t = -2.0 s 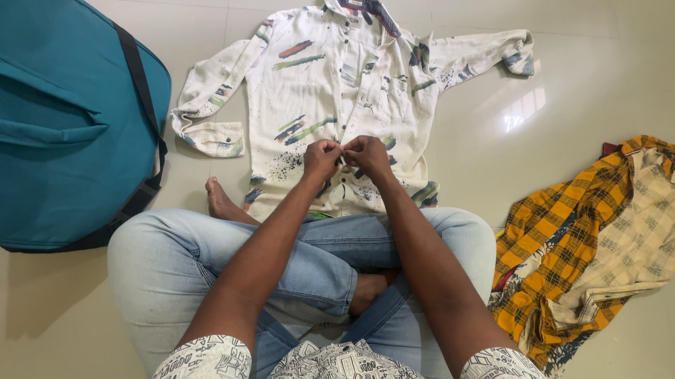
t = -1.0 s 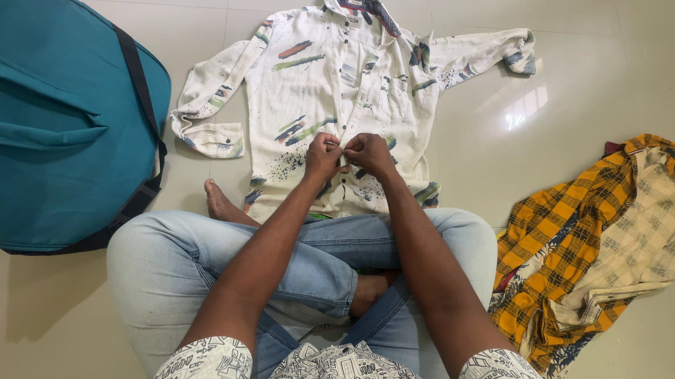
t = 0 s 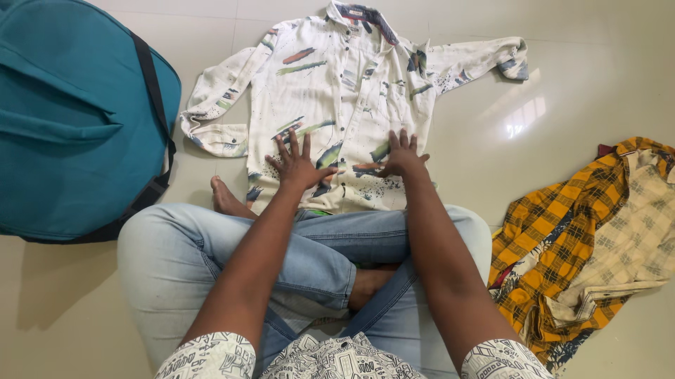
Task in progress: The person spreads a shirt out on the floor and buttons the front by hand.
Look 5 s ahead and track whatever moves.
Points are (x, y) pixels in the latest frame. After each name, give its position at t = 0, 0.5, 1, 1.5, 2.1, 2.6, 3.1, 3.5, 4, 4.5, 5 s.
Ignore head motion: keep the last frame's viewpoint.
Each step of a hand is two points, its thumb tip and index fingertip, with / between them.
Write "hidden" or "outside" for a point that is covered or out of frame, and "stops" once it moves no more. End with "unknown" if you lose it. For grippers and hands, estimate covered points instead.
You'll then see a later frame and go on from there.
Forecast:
white printed shirt: (344, 115) (336, 118) (337, 125) (345, 123) (342, 122) (341, 123) (341, 118) (347, 131) stops
left hand: (337, 172)/(306, 132) (313, 171)/(295, 148) (322, 180)/(302, 148) (337, 119)/(334, 119) (338, 87)/(336, 87) (331, 94)/(328, 89) (340, 92)/(334, 89) (330, 181)/(322, 148) (331, 171)/(322, 155) (341, 171)/(340, 168) (345, 166)/(345, 168)
right hand: (378, 179)/(393, 130) (381, 157)/(388, 145) (353, 174)/(363, 136) (331, 171)/(330, 164) (330, 185)/(324, 164) (329, 185)/(325, 169) (327, 183)/(325, 169) (354, 181)/(364, 173) (362, 173)/(370, 171) (349, 177)/(362, 166) (369, 165)/(372, 159)

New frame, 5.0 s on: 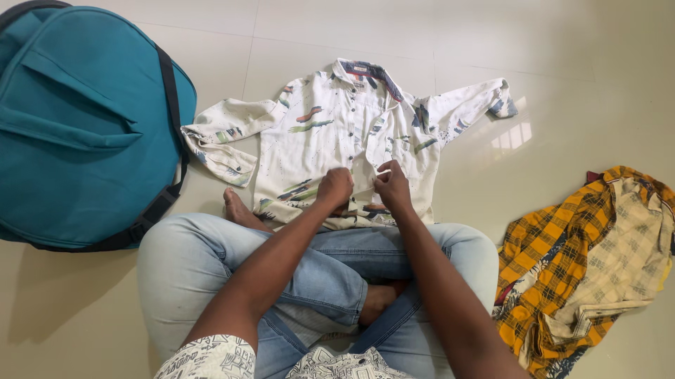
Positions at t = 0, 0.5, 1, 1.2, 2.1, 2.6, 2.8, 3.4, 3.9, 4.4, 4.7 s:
right hand: (374, 182)/(376, 176) (359, 178)/(354, 178) (353, 176)/(353, 180) (352, 175)/(352, 179) (352, 180)/(354, 181) (361, 182)/(362, 177) (358, 178)/(360, 178) stops

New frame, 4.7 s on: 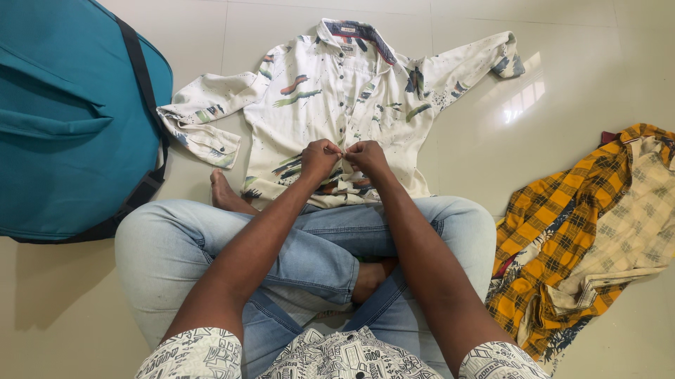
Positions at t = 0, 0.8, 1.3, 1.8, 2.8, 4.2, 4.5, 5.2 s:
left hand: (341, 155)/(337, 153) (341, 149)/(338, 152) (340, 153)/(336, 153) (337, 154)/(334, 147) (333, 160)/(307, 119) (342, 167)/(330, 135) (339, 149)/(333, 140) (335, 149)/(333, 143)
right hand: (346, 155)/(347, 156) (345, 155)/(347, 155) (344, 159)/(347, 158) (344, 160)/(346, 156) (360, 171)/(384, 126) (364, 171)/(376, 147) (353, 143)/(365, 140) (360, 141)/(367, 134)

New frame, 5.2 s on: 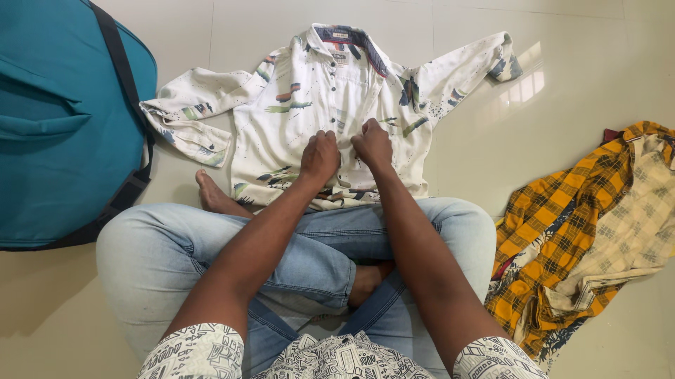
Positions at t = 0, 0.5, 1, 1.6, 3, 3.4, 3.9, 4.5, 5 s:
left hand: (333, 146)/(331, 141) (323, 129)/(321, 129) (321, 119)/(317, 119) (342, 136)/(332, 127) (326, 127)/(319, 121) (334, 131)/(332, 128) (338, 140)/(335, 133) stops
right hand: (358, 139)/(365, 132) (370, 119)/(374, 111) (369, 137)/(364, 131) (343, 128)/(345, 135) (358, 134)/(359, 129) (350, 141)/(349, 139) (347, 134)/(347, 133) stops

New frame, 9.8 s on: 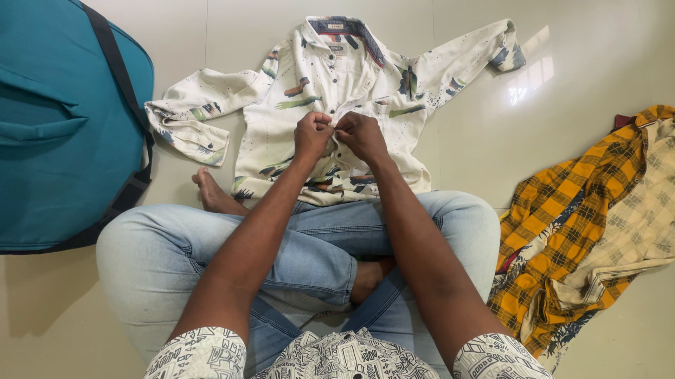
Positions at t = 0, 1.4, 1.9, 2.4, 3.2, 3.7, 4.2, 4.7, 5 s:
white printed shirt: (334, 117) (329, 112) (331, 126) (332, 128) (337, 128) (331, 131) (322, 125) (328, 130) (327, 129)
left hand: (332, 127)/(328, 121) (331, 165)/(314, 130) (326, 171)/(310, 137) (314, 116)/(307, 107) (303, 94)/(299, 57) (288, 121)/(264, 91) (323, 158)/(312, 127) (331, 125)/(322, 121) (331, 125)/(321, 120)
right hand: (338, 134)/(341, 129) (352, 171)/(345, 135) (360, 174)/(362, 134) (341, 169)/(349, 162) (389, 124)/(390, 124) (444, 122)/(454, 114) (370, 163)/(369, 147) (342, 123)/(348, 136) (347, 122)/(353, 120)

